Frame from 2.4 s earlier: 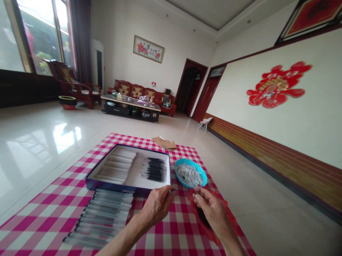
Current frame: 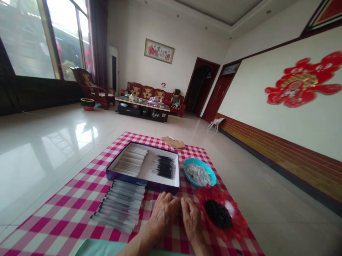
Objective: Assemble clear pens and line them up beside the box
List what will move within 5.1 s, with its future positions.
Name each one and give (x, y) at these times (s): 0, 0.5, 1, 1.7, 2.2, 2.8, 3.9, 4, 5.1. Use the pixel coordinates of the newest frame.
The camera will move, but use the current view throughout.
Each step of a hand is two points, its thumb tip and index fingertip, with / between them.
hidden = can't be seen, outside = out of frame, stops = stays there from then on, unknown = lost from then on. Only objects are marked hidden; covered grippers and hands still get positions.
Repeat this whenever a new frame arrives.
clear pen barrel with refill: (166, 201) (166, 200) (165, 200) (165, 201) (165, 201) (165, 200) (163, 193) (165, 192) (172, 196)
left hand: (176, 204)/(179, 207) (176, 204)/(179, 205) (176, 204)/(178, 205) (176, 205)/(178, 206) (175, 204)/(177, 206) (176, 205)/(176, 209) (166, 186)/(171, 186) (168, 185)/(173, 188) (174, 194)/(177, 186)
right hand: (183, 199)/(180, 207) (182, 200)/(179, 205) (182, 202)/(179, 203) (182, 201)/(179, 207) (183, 201)/(180, 207) (182, 200)/(179, 209) (185, 200)/(180, 200) (189, 195)/(184, 192) (191, 172)/(190, 170)

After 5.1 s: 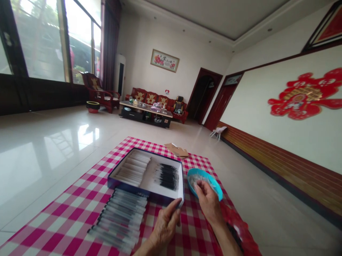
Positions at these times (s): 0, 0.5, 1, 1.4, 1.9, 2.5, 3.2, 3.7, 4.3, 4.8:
clear pen barrel with refill: (176, 210) (182, 221) (181, 222) (180, 234) (180, 231) (180, 226) (180, 225) (180, 224) (181, 224) (154, 209)
clear pen cap: (199, 182) (196, 210) (192, 213) (192, 219) (191, 221) (187, 220) (186, 220) (187, 220) (188, 219) (165, 212)
left hand: (179, 209)/(181, 199) (184, 224)/(191, 212) (184, 222)/(191, 216) (186, 223)/(185, 237) (188, 223)/(185, 243) (185, 223)/(190, 219) (181, 227)/(187, 218) (178, 228)/(184, 219) (182, 228)/(184, 222) (154, 213)/(155, 218)
right hand: (197, 185)/(195, 182) (198, 212)/(197, 207) (195, 215)/(194, 207) (199, 217)/(193, 209) (195, 216)/(191, 211) (192, 215)/(188, 211) (191, 215)/(187, 212) (191, 215)/(187, 212) (194, 218)/(186, 215) (193, 217)/(189, 213)

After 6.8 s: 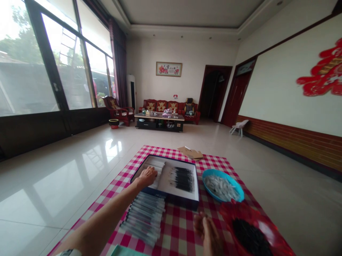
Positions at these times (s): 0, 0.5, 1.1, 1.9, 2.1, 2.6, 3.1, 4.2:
clear pen barrel: hidden (150, 175) (151, 176) (150, 176) (161, 174) (194, 206) (194, 206) (191, 209)
black ink refill: hidden hidden hidden (177, 187) (178, 175) (212, 205) (203, 204) hidden
left hand: (158, 176)/(157, 172) (154, 175)/(155, 175) (153, 176)/(154, 175) (153, 175)/(155, 174) (161, 176)/(164, 173) (192, 207)/(198, 211) (192, 208)/(195, 216) (197, 208)/(199, 211)
right hand: (205, 217)/(201, 214) (189, 192)/(184, 188) (183, 187)/(176, 187) (179, 187)/(176, 190) (181, 175)/(180, 176) (222, 196)/(232, 186) (215, 199)/(222, 192) (206, 213)/(198, 203)

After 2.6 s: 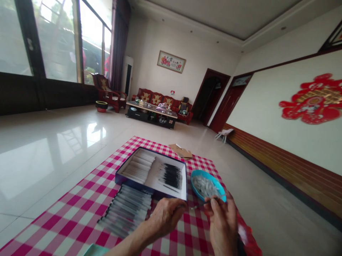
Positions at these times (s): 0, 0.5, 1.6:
black ink refill: (202, 207) (194, 205) hidden
right hand: (215, 200)/(224, 190) (207, 202)/(214, 195) (196, 215)/(188, 203)

